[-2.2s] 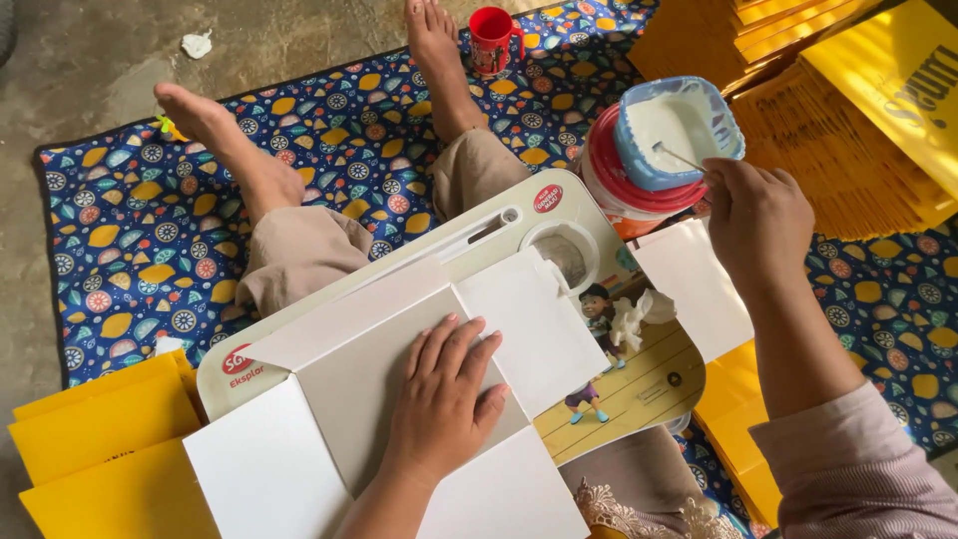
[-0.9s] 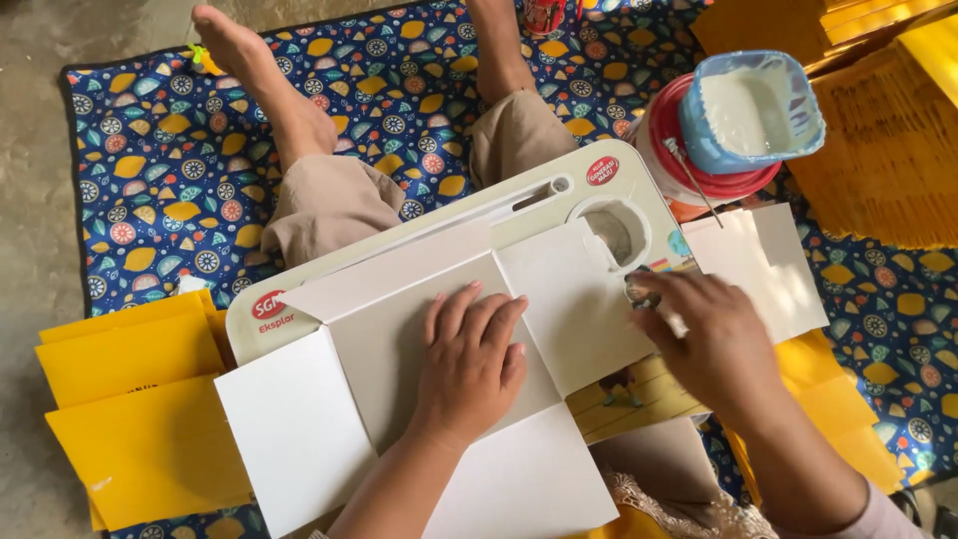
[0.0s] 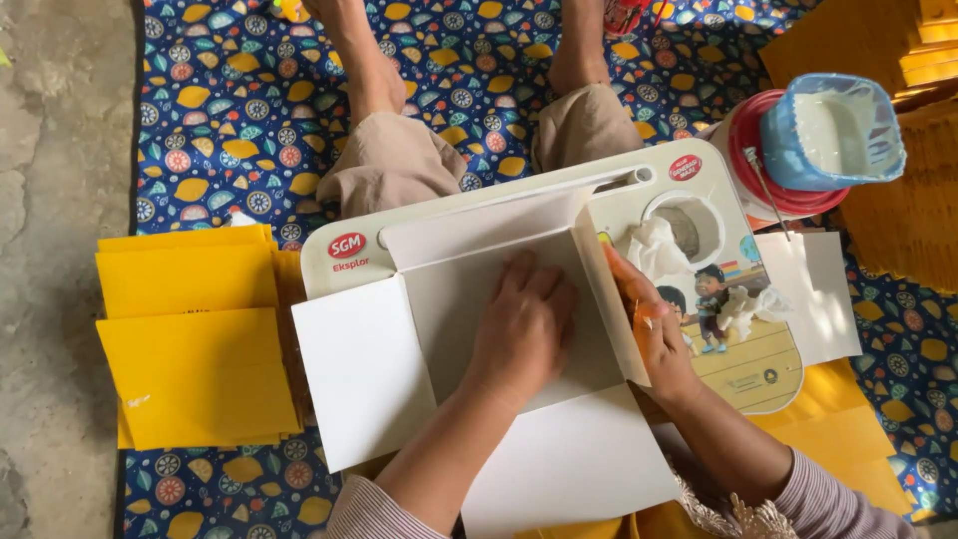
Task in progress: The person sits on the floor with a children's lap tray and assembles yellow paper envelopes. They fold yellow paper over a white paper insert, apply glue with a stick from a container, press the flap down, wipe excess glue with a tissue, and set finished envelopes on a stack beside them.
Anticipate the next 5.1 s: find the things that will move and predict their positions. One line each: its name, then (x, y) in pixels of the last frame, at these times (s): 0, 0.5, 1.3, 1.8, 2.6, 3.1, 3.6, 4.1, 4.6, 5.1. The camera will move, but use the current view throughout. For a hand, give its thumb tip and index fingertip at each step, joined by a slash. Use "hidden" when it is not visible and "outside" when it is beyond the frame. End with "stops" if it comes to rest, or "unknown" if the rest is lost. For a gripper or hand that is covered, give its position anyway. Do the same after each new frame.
left hand: (573, 315)/(574, 297) (575, 360)/(573, 291) (577, 360)/(571, 293) (579, 357)/(572, 294) (552, 345)/(546, 281) (553, 336)/(546, 289) (477, 279)/(455, 216) (501, 290)/(486, 225) (507, 286)/(497, 228) (491, 285)/(487, 234)
right hand: (664, 303)/(609, 249) (655, 309)/(603, 248) (644, 316)/(590, 254) (638, 317)/(589, 256) (628, 323)/(582, 258) (620, 320)/(576, 255) (561, 353)/(549, 261) (518, 393)/(525, 271) (494, 352)/(502, 255) (501, 397)/(487, 312)

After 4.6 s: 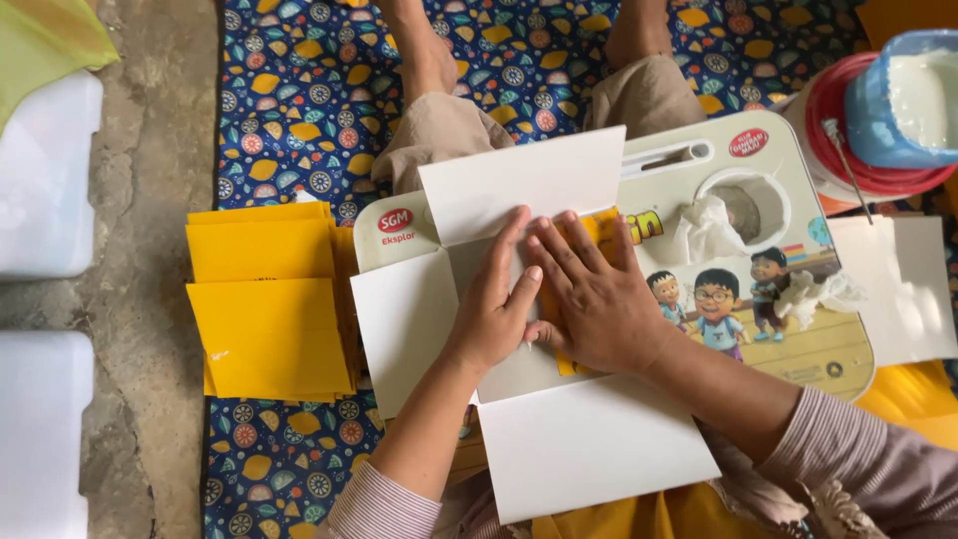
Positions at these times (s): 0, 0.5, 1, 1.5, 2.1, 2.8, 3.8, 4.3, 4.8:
yellow patterned envelope with white flaps: (545, 304) (543, 315) (549, 299) (529, 302) (514, 296) (525, 296) (579, 292) (554, 279) (537, 275)
thin glue applicator stick: (850, 172) (850, 172) (850, 172) (859, 166) outside outside (866, 133) (474, 300) hidden
left hand: (536, 273)/(525, 215) (519, 273)/(515, 221) (537, 281)/(538, 230) (569, 318)/(555, 256) (508, 283)/(547, 260) (576, 333)/(554, 258) (618, 345)/(589, 288) (594, 409)/(565, 333) (583, 404)/(556, 333)
right hand: (523, 340)/(531, 241) (529, 386)/(517, 300) (626, 294)/(566, 288) (868, 186)/(886, 188) outside outside (925, 179)/(880, 168) (524, 284)/(505, 281) (459, 274)/(436, 268)

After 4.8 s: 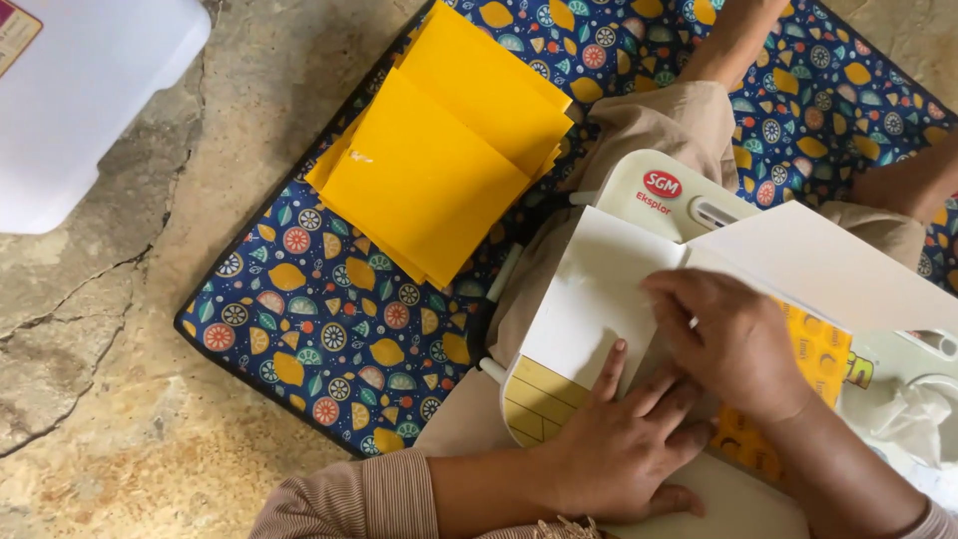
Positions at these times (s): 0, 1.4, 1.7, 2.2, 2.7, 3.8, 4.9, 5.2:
thin glue applicator stick: hidden (582, 325) (568, 360) (584, 367) (632, 390) (567, 353) (632, 256) (634, 256)
left hand: (700, 506)/(703, 423) (692, 506)/(704, 433) (685, 500)/(685, 450) (686, 493)/(689, 437) (688, 492)/(705, 426) (685, 483)/(694, 465) stops
right hand: (668, 306)/(655, 284) (634, 351)/(627, 333) (626, 377)/(613, 365) (643, 382)/(632, 370) (683, 398)/(678, 392) (609, 366)/(604, 358) (673, 277)/(670, 267) (674, 275)/(669, 264)

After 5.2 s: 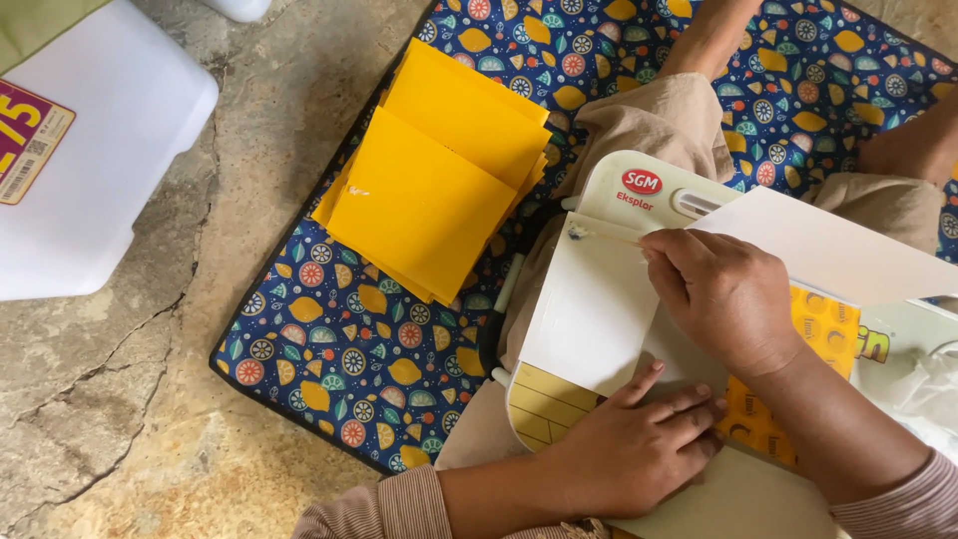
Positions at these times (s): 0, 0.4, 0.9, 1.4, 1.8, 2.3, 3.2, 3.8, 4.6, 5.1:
yellow patterned envelope with white flaps: (748, 352) (750, 356) (752, 362) (758, 364) (754, 371) stops
thin glue applicator stick: (614, 240) (642, 242) (660, 243) (724, 255) (720, 272) (707, 272) (644, 248) (625, 245) (597, 264) (600, 267)
left hand: (696, 465)/(705, 437) (705, 469)/(712, 436) (705, 482)/(714, 438) (707, 496)/(721, 447) (714, 496)/(720, 444) (715, 498)/(721, 448) (712, 500)/(718, 452) (713, 495)/(718, 450) (716, 497)/(719, 451) (720, 500)/(721, 453)
right hand: (663, 252)/(657, 243) (699, 257)/(689, 246) (720, 263)/(715, 254) (778, 287)/(766, 278) (776, 304)/(772, 289) (766, 300)/(758, 289) (693, 273)/(686, 259) (668, 274)/(664, 259) (643, 285)/(642, 279) (643, 288)/(644, 281)

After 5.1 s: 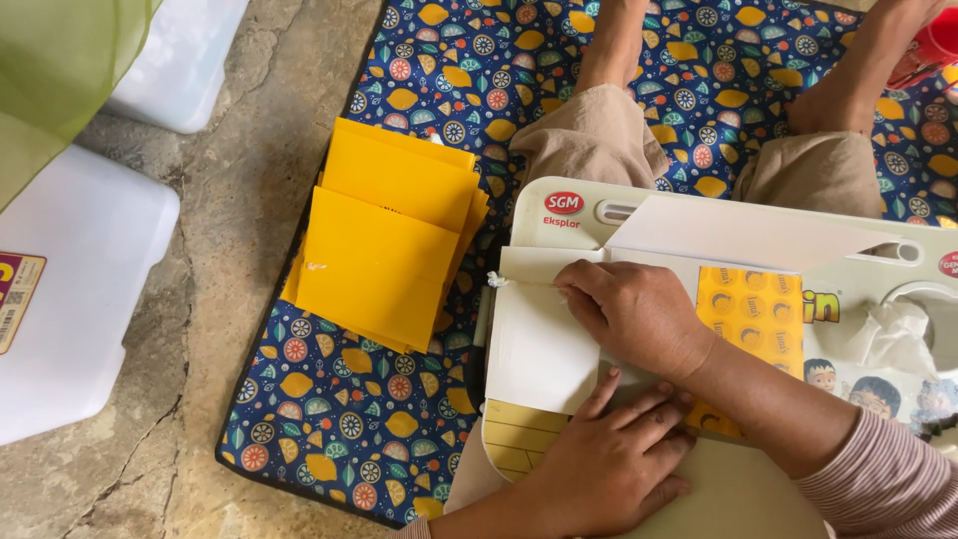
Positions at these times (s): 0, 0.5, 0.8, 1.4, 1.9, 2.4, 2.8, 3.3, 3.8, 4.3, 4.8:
thin glue applicator stick: (530, 283) (538, 280) (568, 284) (751, 341) (756, 357) (828, 349) (907, 380) outside outside hidden hidden
left hand: (689, 483)/(686, 434) (688, 483)/(685, 435) (686, 484)/(687, 433) (698, 485)/(692, 436) (698, 479)/(692, 435) (690, 476)/(691, 424) (682, 470)/(689, 415) (690, 436)/(694, 392) (689, 425)/(692, 390) (694, 419)/(697, 392) (704, 432)/(703, 402)
right hand: (575, 293)/(574, 286) (585, 291)/(579, 283) (622, 298)/(611, 289) (798, 377)/(791, 368) (796, 393)/(792, 386) (854, 398)/(842, 385) (937, 439)/(942, 402) outside outside unknown

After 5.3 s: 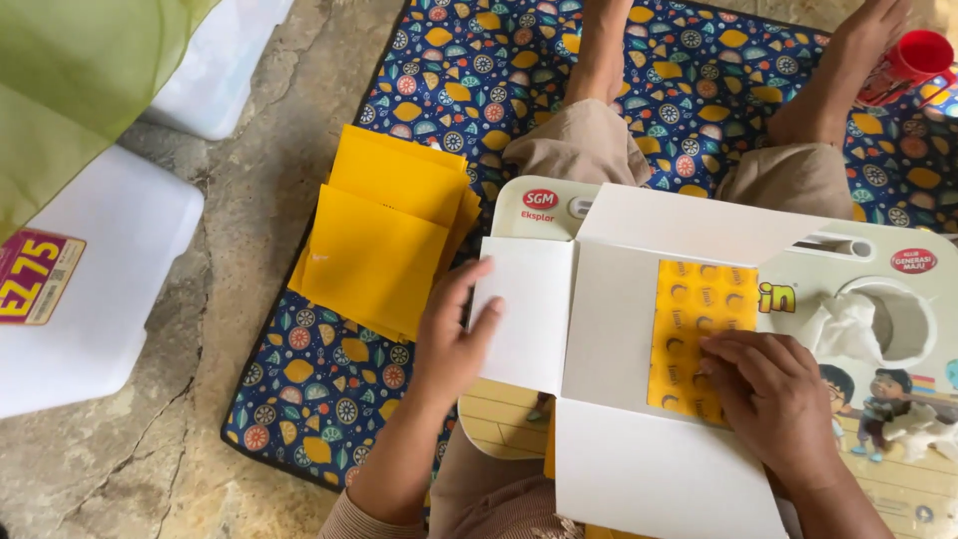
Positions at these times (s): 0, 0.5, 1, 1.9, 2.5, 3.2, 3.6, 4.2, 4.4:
crumpled white tissue: (841, 328) (841, 328) (841, 328) (841, 328) (841, 328) (841, 328) (857, 324) (653, 280) (644, 369)
left hand: (503, 308)/(494, 269) (492, 309)/(484, 266) (505, 329)/(543, 269) (665, 417)/(655, 352) (663, 344)/(664, 295) (630, 295)/(643, 259) (642, 305)/(658, 260) (619, 330)/(650, 260) (617, 327)/(646, 256)
right hand: (711, 368)/(706, 346) (694, 369)/(696, 341) (676, 372)/(680, 325) (683, 368)/(683, 323) (686, 365)/(687, 323) (773, 362)/(785, 341) (835, 329)/(829, 308) (663, 280)/(664, 287) (672, 373)/(652, 370)

